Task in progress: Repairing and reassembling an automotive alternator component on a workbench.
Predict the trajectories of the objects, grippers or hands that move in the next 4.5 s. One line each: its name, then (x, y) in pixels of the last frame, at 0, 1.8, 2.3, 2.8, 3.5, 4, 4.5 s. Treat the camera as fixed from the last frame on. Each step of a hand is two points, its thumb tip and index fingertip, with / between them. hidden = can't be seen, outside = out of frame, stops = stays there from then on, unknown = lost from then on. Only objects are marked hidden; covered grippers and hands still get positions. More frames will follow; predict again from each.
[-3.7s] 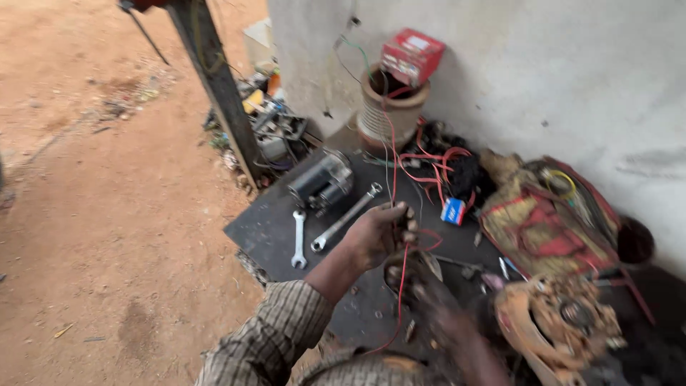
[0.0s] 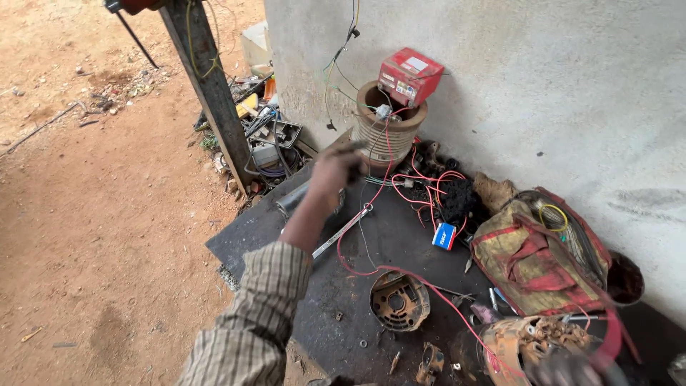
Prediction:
long red wire: (391, 269) hidden hidden (411, 265) (409, 283) (445, 287) (418, 291)
thin black wire: (367, 247) hidden hidden hidden (435, 267) (393, 313) (395, 350)
left hand: (353, 151)/(362, 142) (446, 232)/(482, 207) unknown

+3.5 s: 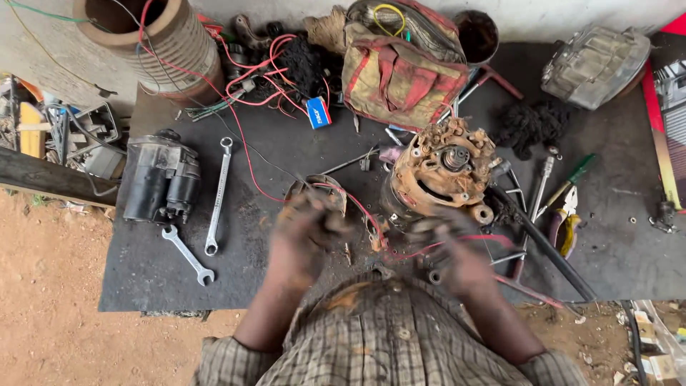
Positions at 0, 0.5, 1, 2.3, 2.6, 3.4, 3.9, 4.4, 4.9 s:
finned voltage regulator with short leads: (417, 230) (417, 230) (417, 230) (417, 230) (417, 230) (381, 261) (364, 263) (362, 252) (348, 244)
long red wire: (281, 199) (323, 172) (318, 185) (288, 179) stops
thin black wire: (281, 172) (283, 242) (314, 263) (319, 187) (333, 191) (326, 185) (324, 185) (344, 191) (332, 200)
left hand: (318, 209)/(323, 206) (276, 201)/(284, 195) (323, 219)/(331, 216) (346, 232)/(355, 222) (335, 223)/(347, 216) (305, 211)/(314, 209) (315, 218)/(323, 208) (316, 212)/(322, 215) (294, 219)/(298, 219)
right hand: (427, 243)/(411, 241) (586, 236)/(561, 231) (453, 253)/(445, 242) (401, 225)/(400, 213) (430, 244)/(428, 224) (418, 264)/(422, 261) (395, 260)/(400, 259) (388, 253)/(391, 249) (379, 241)/(377, 235)

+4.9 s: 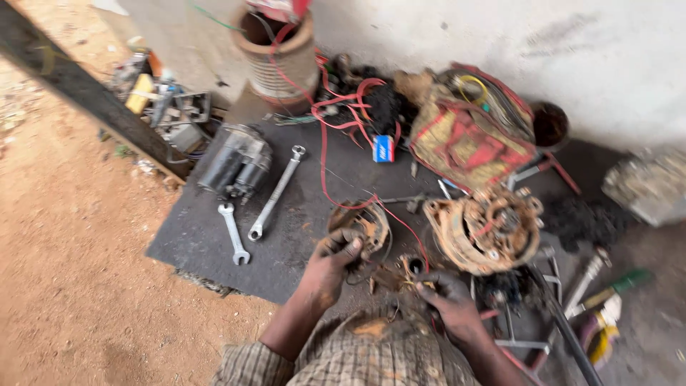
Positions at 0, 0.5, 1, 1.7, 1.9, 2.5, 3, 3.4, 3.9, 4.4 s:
finned voltage regulator with short leads: (388, 281) (347, 275) (278, 265) (314, 290) (284, 293) hidden hidden hidden (152, 186) (184, 155)
thin black wire: (384, 236) (346, 184) (340, 183) (339, 186) (339, 186) hidden hidden hidden hidden hidden
yellow test lead with black tip: (203, 56) (203, 56) (203, 56) (203, 56) (203, 56) (203, 56) (203, 56) (203, 56) (228, 71) (144, 68)
left hand: (357, 239)/(360, 240) (336, 250)/(337, 250) (264, 251)/(267, 247) (256, 282)/(256, 279) (215, 281)/(217, 277) unknown
right hand: (419, 289)/(418, 284) (435, 291)/(428, 274) (432, 311)/(412, 297) (322, 268)/(312, 253) (301, 284)/(293, 253) unknown

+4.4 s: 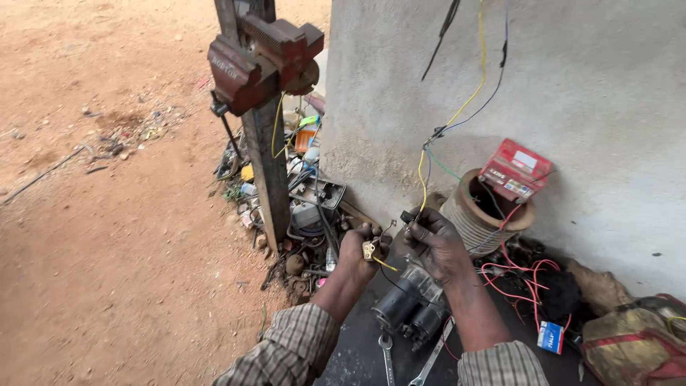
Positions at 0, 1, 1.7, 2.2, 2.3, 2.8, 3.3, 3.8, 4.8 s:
finned voltage regulator with short leads: (370, 251) (380, 267) (389, 267) (388, 238) (391, 242) (425, 261) (437, 294) (432, 294) (402, 261)
yellow test lead with black tip: (422, 184) (445, 200) (463, 204) (462, 222) (458, 229) (476, 218) (466, 232) (463, 231) (484, 227)
thin blue-grey test lead: (429, 166) hidden hidden hidden hidden (427, 222) (436, 225) (432, 224) (431, 227)
left hand: (368, 225)/(370, 226) (378, 233)/(382, 236) (386, 231)/(390, 234) (367, 206)/(370, 209) (364, 209)/(366, 210) (387, 228)/(389, 221) (417, 250)/(424, 233) (419, 245)/(422, 244) (392, 226)/(394, 225)
right hand: (415, 225)/(413, 216) (417, 239)/(422, 232) (428, 247)/(435, 239) (446, 267)/(445, 258) (436, 273)/(435, 259) (444, 265)/(451, 250) (460, 289)/(456, 274) (451, 286)/(448, 270) (455, 273)/(452, 262)

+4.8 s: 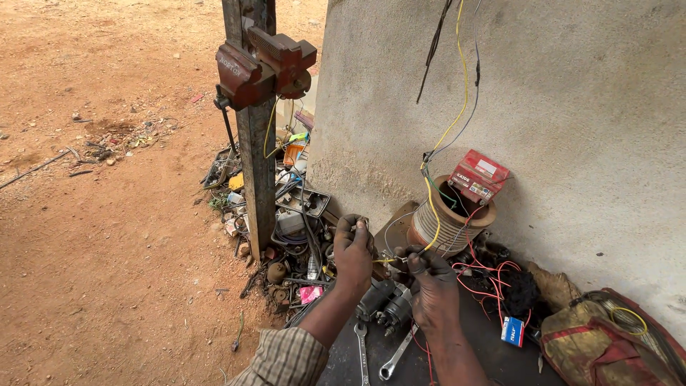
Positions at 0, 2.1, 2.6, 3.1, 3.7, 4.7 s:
finned voltage regulator with short leads: (370, 253) hidden (384, 285) (410, 308) (400, 313) (398, 312)
yellow test lead with black tip: (435, 217) hidden hidden (446, 219) (428, 219) (406, 229)
thin blue-grey test lead: (394, 222) (389, 227) (397, 236) (405, 227) (395, 241) (403, 243)
left hand: (361, 222)/(363, 222) (366, 247)/(370, 245) (375, 252)/(380, 244) (389, 254)/(393, 247) (401, 277)/(405, 265) (397, 280)/(395, 280)

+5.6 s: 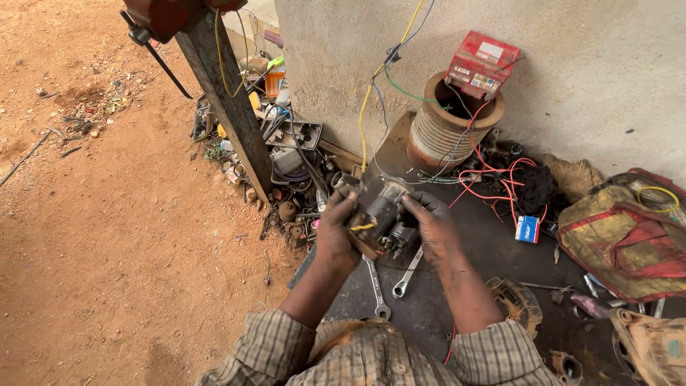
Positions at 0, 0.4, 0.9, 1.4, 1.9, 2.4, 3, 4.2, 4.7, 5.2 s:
finned voltage regulator with short leads: (364, 238) (302, 224) (313, 233) (321, 244) (318, 252) (330, 261) (334, 270) hidden (344, 220) (341, 225)
thin black wire: hidden (350, 256) (370, 268) (379, 274) (384, 279) (387, 287) (389, 296) hidden hidden hidden
yellow test lead with black tip: (361, 131) (321, 132) (330, 146) (337, 155) (339, 159) (350, 162) (386, 147) hidden (389, 149) (389, 145)
thin blue-grey test lead: (378, 145) (378, 144) (378, 144) (378, 144) (378, 144) (378, 144) (373, 154) hidden (365, 160) (362, 155)
left hand: (353, 194)/(353, 192) (292, 180)/(297, 179) (305, 193)/(309, 192) (316, 205)/(317, 206) (316, 213)/(317, 212) (329, 220)/(328, 220) (328, 227)/(342, 225) unknown
right hand: (410, 199)/(407, 200) (513, 225)/(508, 226) (499, 221)/(494, 222) (447, 228)/(443, 226) (409, 192)/(408, 186) (360, 203)/(354, 199) (390, 188)/(385, 184) unknown

